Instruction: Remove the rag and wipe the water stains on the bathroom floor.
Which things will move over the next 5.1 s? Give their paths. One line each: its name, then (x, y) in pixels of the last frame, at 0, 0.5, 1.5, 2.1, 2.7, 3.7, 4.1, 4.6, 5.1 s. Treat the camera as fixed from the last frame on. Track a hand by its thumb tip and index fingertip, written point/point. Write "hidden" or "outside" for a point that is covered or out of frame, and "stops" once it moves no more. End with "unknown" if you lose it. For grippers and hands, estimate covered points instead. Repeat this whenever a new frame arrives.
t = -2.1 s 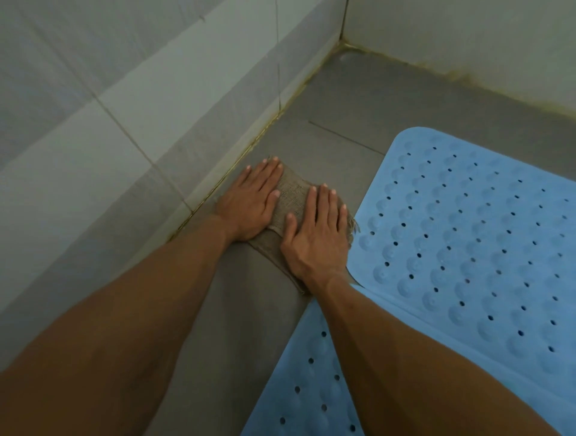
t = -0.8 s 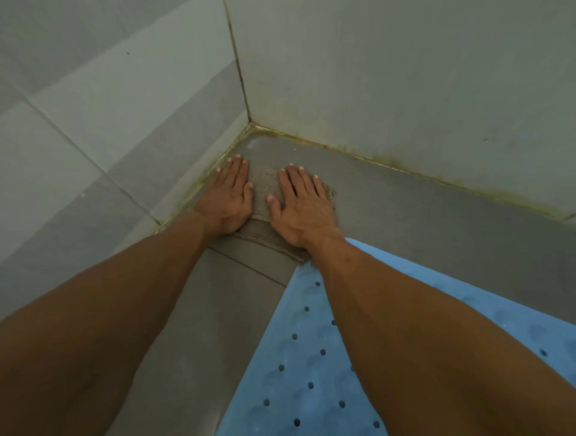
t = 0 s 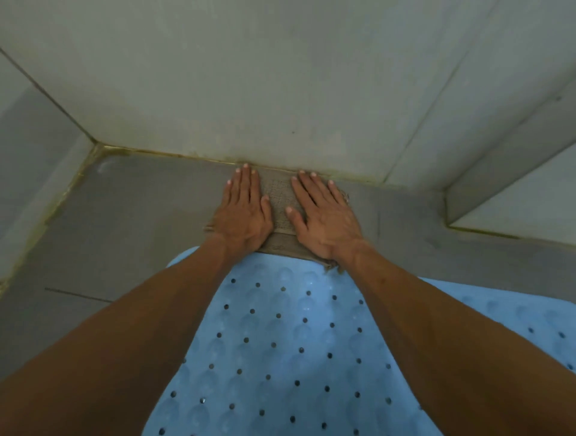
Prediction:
brown rag: (280, 211) (380, 236) (524, 274) outside outside outside outside outside outside
left hand: (264, 197)/(250, 175) (366, 219)/(344, 191) (508, 283)/(495, 244) outside outside outside outside outside outside
right hand: (291, 206)/(296, 177) (392, 235)/(390, 202) (572, 289)/(545, 249) outside outside outside outside outside outside

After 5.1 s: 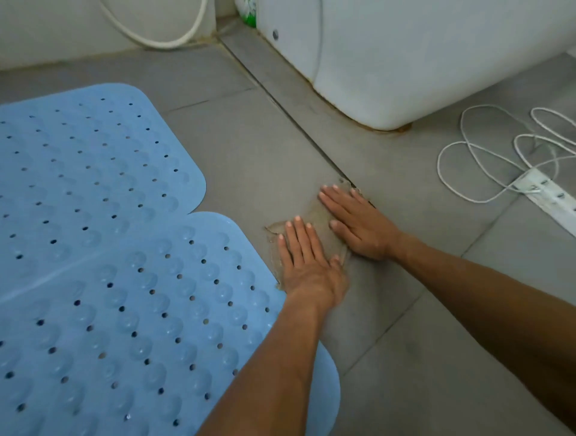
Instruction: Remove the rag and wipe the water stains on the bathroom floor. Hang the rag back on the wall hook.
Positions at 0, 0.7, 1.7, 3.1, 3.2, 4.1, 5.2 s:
brown rag: (320, 231) (374, 302) (412, 396) outside outside outside hidden
left hand: (330, 250)/(303, 221) (383, 327)/(356, 283) (401, 425)/(396, 360) outside outside outside outside
right hand: (333, 221)/(323, 194) (395, 295)/(388, 261) (431, 408)/(445, 367) outside outside outside unknown

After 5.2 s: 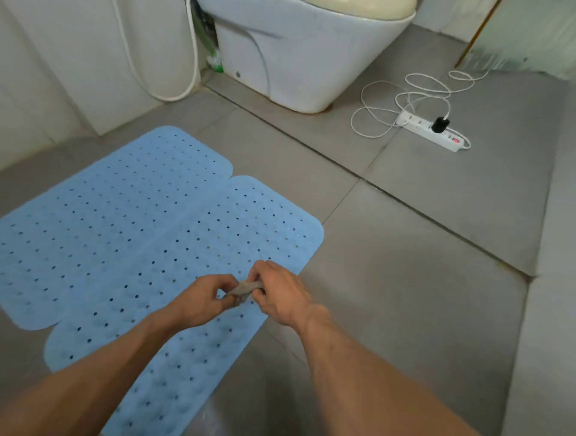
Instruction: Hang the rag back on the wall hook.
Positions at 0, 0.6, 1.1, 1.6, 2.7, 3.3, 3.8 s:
brown rag: (246, 289) (347, 47) hidden hidden hidden hidden hidden
left hand: (238, 297)/(241, 299) (274, 55)/(266, 32) unknown
right hand: (257, 290)/(252, 282) (418, 41)/(395, 40) unknown

